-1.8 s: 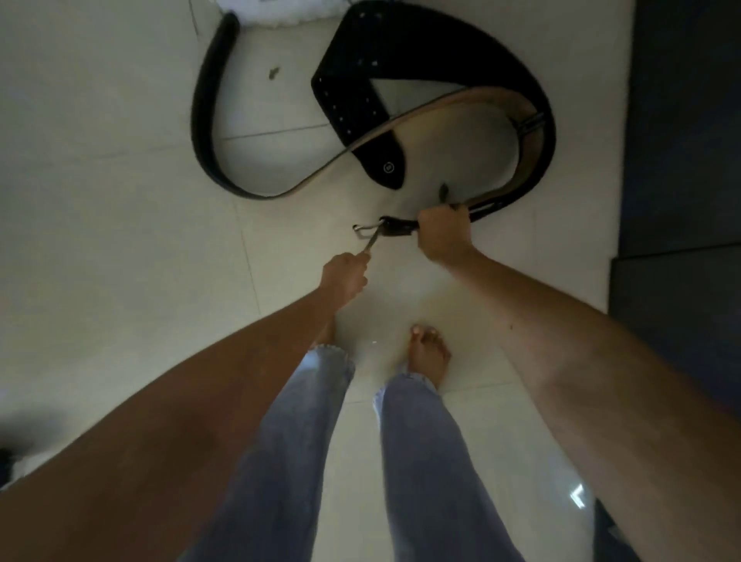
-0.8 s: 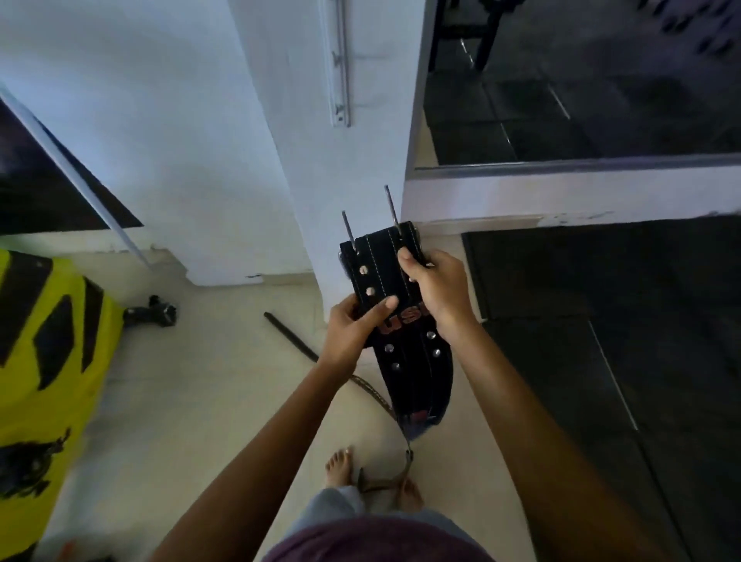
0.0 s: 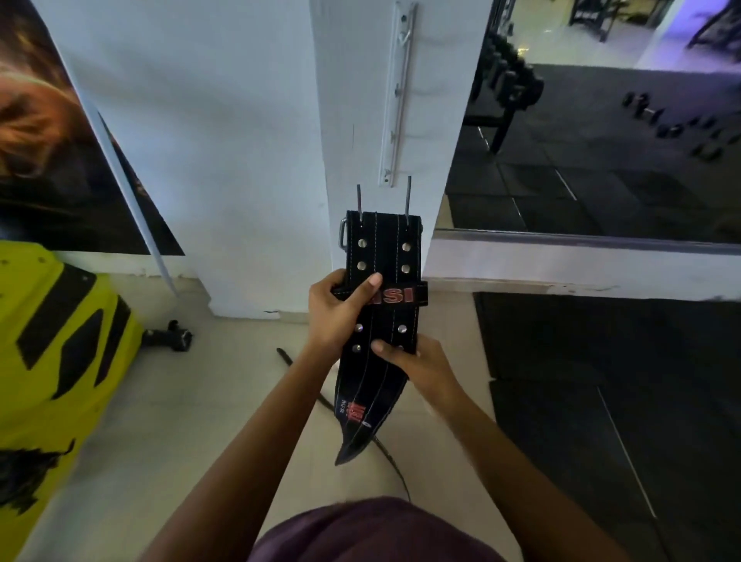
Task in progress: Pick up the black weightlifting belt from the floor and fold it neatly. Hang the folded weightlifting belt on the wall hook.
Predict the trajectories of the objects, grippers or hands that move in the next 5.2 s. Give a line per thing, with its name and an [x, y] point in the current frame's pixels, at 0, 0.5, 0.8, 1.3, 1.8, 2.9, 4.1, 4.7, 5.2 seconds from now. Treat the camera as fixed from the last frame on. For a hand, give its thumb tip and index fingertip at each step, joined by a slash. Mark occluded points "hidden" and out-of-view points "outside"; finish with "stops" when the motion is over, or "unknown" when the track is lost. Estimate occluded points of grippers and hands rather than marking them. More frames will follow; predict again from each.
wide black USI weightlifting belt: [373, 371] [359, 375] [353, 383] [363, 390] [360, 394] [389, 415] [446, 389] [420, 74] outside
left hand: [377, 278]/[372, 283] [369, 281]/[364, 283] [352, 269]/[349, 275] [363, 289]/[361, 288] [360, 256]/[358, 260] [377, 366]/[378, 343] [407, 239]/[419, 248] outside outside
right hand: [374, 344]/[375, 329] [386, 240]/[385, 243] [349, 359]/[351, 341] [378, 304]/[378, 292] [378, 336]/[381, 317] [396, 344]/[399, 327] [452, 259]/[466, 236] outside outside

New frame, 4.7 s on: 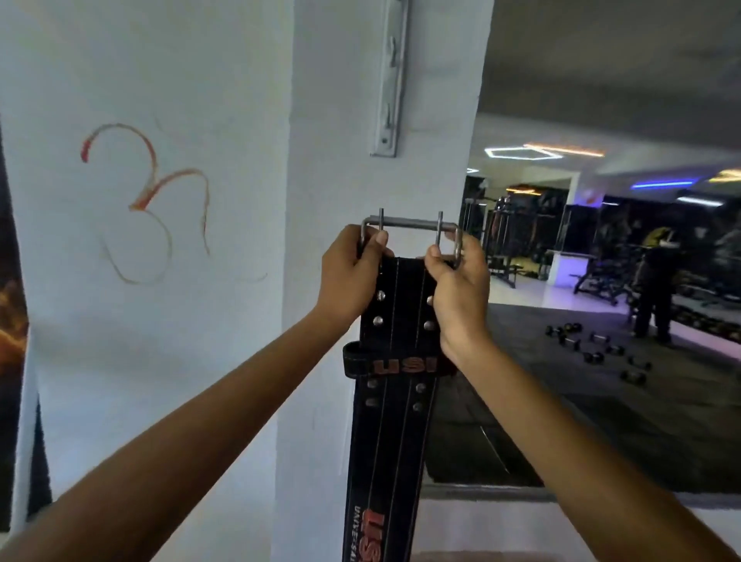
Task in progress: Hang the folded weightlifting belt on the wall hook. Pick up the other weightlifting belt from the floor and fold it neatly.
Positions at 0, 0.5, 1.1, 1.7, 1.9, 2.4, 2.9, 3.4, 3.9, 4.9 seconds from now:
wide black USI weightlifting belt: [388, 446] [373, 271] [370, 304] outside stops
left hand: [381, 231]/[381, 247] [358, 36]/[359, 64] [366, 122]/[350, 132] [345, 497]/[343, 502] outside outside outside outside outside outside
right hand: [432, 246]/[440, 231] [415, 59]/[420, 42] [425, 126]/[434, 113] [401, 504]/[399, 508] outside outside outside outside outside outside

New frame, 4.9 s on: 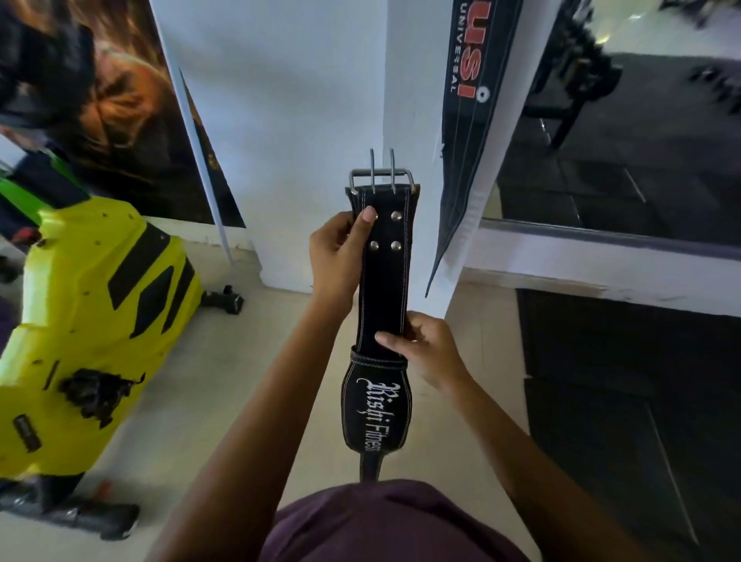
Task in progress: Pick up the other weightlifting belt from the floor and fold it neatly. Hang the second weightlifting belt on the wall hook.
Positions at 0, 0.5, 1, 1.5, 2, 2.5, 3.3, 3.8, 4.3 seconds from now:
black Rishi Fitness belt with tan lining: [377, 388] [378, 354] [385, 360] [391, 384] [390, 366] [418, 350] [452, 175] outside outside
left hand: [370, 208]/[367, 245] [377, 208]/[373, 242] [389, 267]/[385, 263] [372, 249]/[373, 255] [392, 334]/[388, 329] [430, 223]/[427, 207] outside outside outside
right hand: [378, 338]/[380, 325] [396, 263]/[401, 260] [401, 242]/[404, 231] [398, 255]/[399, 242] [419, 249]/[422, 244] [452, 228]/[468, 203] outside outside outside

